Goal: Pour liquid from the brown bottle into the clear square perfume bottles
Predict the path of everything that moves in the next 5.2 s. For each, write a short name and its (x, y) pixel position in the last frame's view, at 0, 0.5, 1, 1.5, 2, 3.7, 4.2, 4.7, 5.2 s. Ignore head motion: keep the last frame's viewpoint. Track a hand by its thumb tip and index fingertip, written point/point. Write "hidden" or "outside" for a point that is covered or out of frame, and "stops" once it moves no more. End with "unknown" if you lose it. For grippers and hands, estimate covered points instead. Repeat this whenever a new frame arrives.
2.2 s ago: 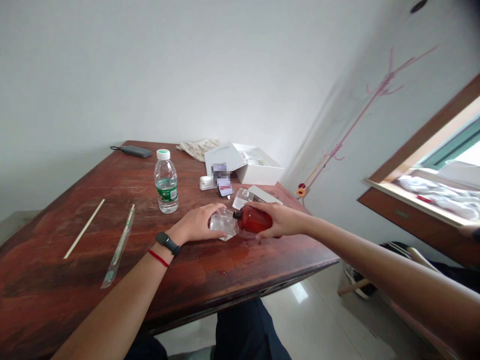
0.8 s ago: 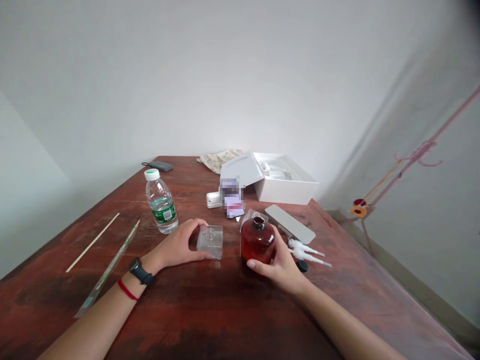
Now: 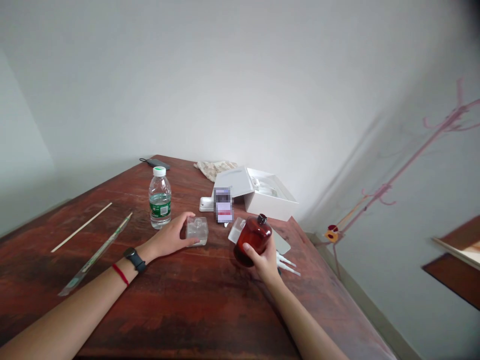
brown bottle: (253, 240) (254, 241) (261, 238) (265, 232) (260, 235) (258, 238) (257, 237) (261, 235) (262, 233)
left hand: (199, 240)/(195, 218) (199, 237)/(195, 211) (228, 249)/(233, 230) (239, 236)/(246, 215) (237, 238)/(240, 218) unknown
right hand: (243, 244)/(256, 226) (244, 246)/(257, 226) (253, 238)/(263, 224) (260, 230)/(268, 221) (253, 236)/(261, 223) (251, 240)/(259, 225) (251, 240)/(258, 225) (256, 234)/(262, 223) (257, 233)/(264, 221)

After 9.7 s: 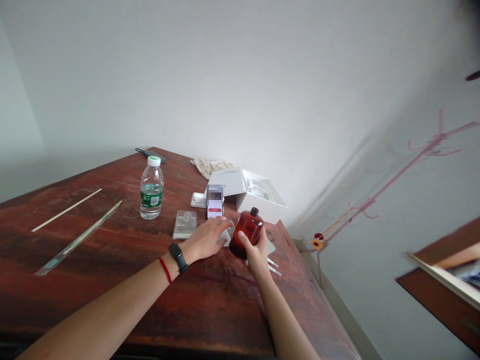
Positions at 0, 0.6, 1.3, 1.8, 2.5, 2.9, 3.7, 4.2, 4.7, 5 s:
clear square perfume bottle: (225, 235) (226, 234) (226, 233) (226, 232) (227, 233) (216, 243) (215, 257) (209, 253) (212, 256) (210, 253)
left hand: (225, 239)/(233, 228) (225, 239)/(231, 229) (225, 241)/(231, 224) (225, 242)/(231, 216) (223, 242)/(229, 216) (213, 254)/(225, 226) (205, 271)/(218, 248) (205, 267)/(213, 241) (208, 271)/(217, 241) (209, 265)/(215, 238)
right hand: (239, 232)/(249, 221) (239, 232)/(249, 221) (239, 232)/(248, 221) (239, 232)/(249, 220) (244, 228)/(256, 222) (240, 229)/(253, 221) (232, 233)/(249, 218) stops

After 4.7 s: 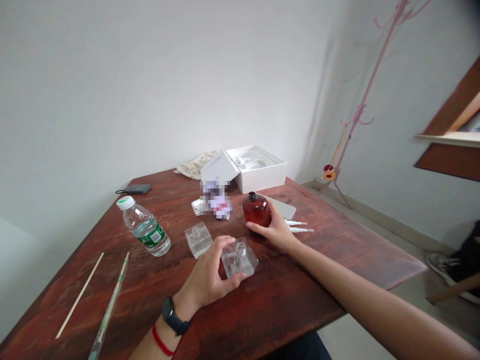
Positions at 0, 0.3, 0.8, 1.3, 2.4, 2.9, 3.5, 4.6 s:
brown bottle: (257, 213) (255, 215) (255, 218) (252, 219) (252, 220) stops
left hand: (243, 275)/(236, 241) (241, 268)/(233, 239) (238, 266)/(231, 237) (240, 270)/(234, 238) stops
right hand: (247, 224)/(255, 198) (246, 227)/(254, 198) (244, 229)/(252, 202) (243, 231)/(250, 205) (243, 233)/(250, 205) (242, 235)/(249, 206) (242, 237)/(248, 206) (241, 239)/(246, 208)

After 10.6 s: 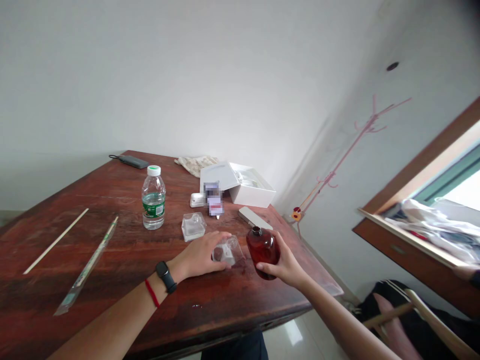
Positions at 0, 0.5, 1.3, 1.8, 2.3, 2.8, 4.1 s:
brown bottle: (263, 250) (259, 249) (256, 250) (256, 248) (255, 246) stops
right hand: (255, 267)/(260, 233) (253, 270)/(253, 235) (254, 272)/(250, 235) (257, 268)/(248, 233) (257, 264)/(247, 230) (258, 264)/(246, 229) (260, 259)/(244, 228)

